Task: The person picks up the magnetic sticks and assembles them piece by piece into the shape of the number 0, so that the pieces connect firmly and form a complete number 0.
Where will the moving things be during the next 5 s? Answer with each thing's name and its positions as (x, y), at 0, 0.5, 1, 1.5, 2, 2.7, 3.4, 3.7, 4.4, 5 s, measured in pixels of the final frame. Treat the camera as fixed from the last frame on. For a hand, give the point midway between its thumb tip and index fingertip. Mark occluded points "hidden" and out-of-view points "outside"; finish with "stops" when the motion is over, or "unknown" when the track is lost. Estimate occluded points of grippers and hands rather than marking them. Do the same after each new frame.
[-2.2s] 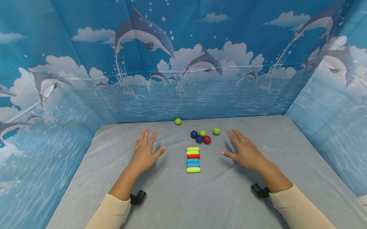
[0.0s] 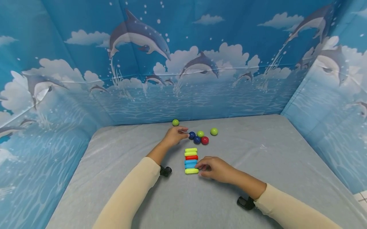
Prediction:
dark blue magnetic ball: (192, 135) (193, 135) (192, 136) (189, 138) (182, 143) (175, 155) (175, 168) (176, 170) (180, 174) (183, 175)
left hand: (194, 132) (199, 133) (199, 134) (196, 137) (189, 142) (183, 154) (182, 166) (183, 169) (187, 173) (189, 174)

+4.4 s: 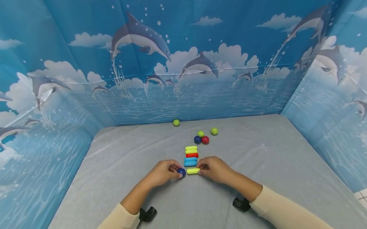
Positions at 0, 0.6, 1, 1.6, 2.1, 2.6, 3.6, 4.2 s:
right hand: (203, 171) (205, 173) (205, 173) (206, 168) (211, 153) (214, 145) (212, 138) (212, 139)

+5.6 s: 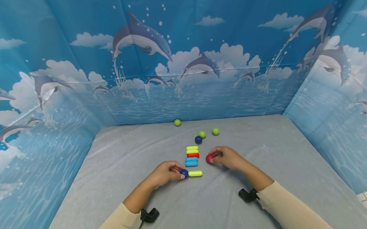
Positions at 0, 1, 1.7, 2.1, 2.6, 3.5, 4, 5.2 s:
red magnetic ball: (210, 158) (208, 171) stops
right hand: (216, 158) (213, 170) (212, 172) stops

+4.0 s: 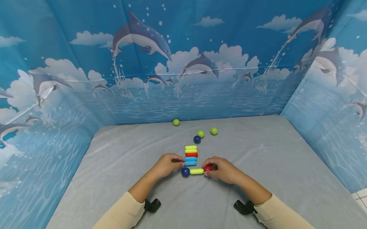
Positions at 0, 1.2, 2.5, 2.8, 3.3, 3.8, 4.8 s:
light blue magnetic stick: (190, 163) (187, 164) (174, 169) (173, 173) (176, 183) (180, 186) (184, 182)
left hand: (191, 163) (189, 165) (179, 170) (178, 175) (182, 186) (186, 189) (191, 184)

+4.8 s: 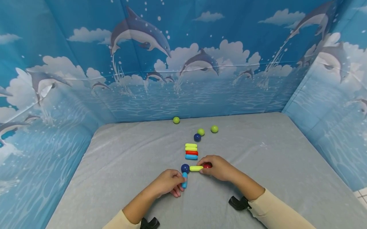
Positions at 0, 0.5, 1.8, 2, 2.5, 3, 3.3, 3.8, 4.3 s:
right hand: (204, 169) (204, 169) (204, 168) (203, 168) (207, 158) (209, 143) (207, 138) (204, 135) (203, 138)

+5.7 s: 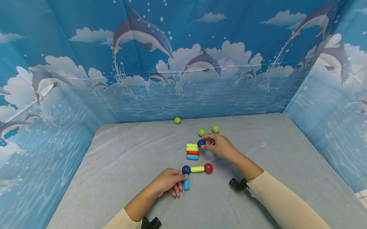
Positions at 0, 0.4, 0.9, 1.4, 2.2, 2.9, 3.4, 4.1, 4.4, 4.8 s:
dark blue magnetic ball: (201, 144) (199, 151) (198, 164) (193, 180) (189, 194) (186, 194) stops
right hand: (207, 143) (205, 151) (203, 164) (198, 180) (193, 195) (193, 192) (196, 182) (205, 165) stops

